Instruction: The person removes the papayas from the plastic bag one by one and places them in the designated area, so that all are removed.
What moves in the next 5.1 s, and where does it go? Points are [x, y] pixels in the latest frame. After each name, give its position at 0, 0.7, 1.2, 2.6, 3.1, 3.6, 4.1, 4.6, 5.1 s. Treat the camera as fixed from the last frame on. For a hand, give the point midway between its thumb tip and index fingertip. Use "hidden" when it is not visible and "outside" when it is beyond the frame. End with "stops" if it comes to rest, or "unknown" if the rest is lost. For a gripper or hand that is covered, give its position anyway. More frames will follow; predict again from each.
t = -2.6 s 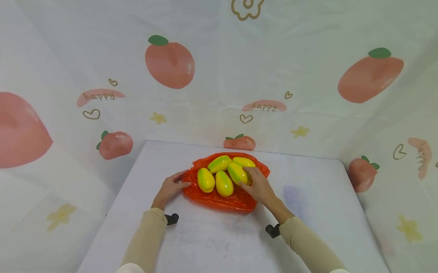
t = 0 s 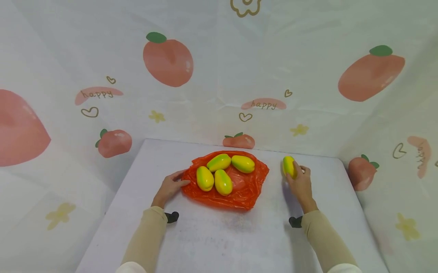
right hand: [292, 168] [291, 167] [289, 166] [257, 167] [248, 167] [241, 167] [236, 167] [238, 166] [238, 163]

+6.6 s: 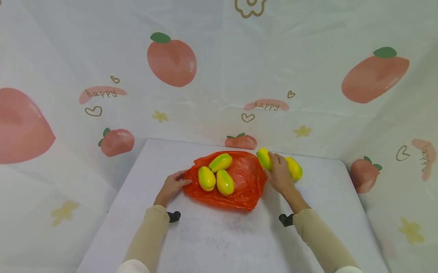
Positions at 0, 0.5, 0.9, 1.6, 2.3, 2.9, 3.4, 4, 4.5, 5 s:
yellow-green papaya: [265, 159] [278, 159] [290, 158] [309, 162] [314, 171] [312, 172] stops
right hand: [266, 161] [279, 162] [292, 162] [311, 164] [318, 173] [316, 173] [316, 172] [307, 164] [271, 169] [246, 175]

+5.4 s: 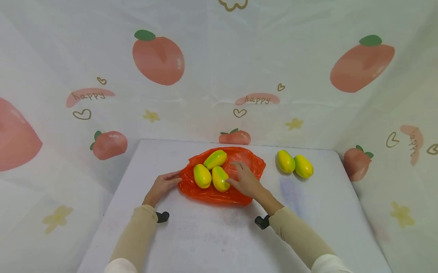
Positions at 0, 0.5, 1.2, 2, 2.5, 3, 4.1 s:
yellow-green papaya: [220, 179] [220, 179] [220, 178] [226, 174] [234, 171] [242, 170] [261, 169]
right hand: [226, 173] [217, 177] [215, 180] [223, 176] [230, 172] [239, 171] [259, 170]

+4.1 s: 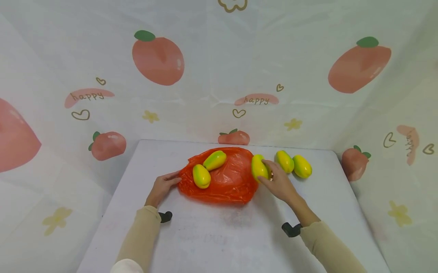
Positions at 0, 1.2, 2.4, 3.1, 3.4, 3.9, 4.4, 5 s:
yellow-green papaya: [260, 169] [276, 178] stops
right hand: [259, 170] [276, 179] [276, 178] [270, 173] [267, 174] [257, 173] [243, 176] [226, 179]

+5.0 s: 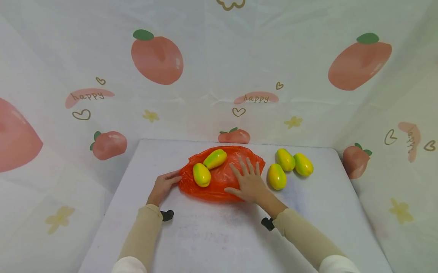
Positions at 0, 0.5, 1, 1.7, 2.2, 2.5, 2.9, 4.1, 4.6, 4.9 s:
yellow-green papaya: [202, 174] [202, 174] [202, 174] [202, 174] [201, 174] [200, 174] [200, 174] [203, 173] [207, 170] [211, 169]
right hand: [226, 177] [215, 179] [205, 179] [195, 178] [192, 178] [193, 178] [194, 178] [200, 175] [203, 172] [208, 171]

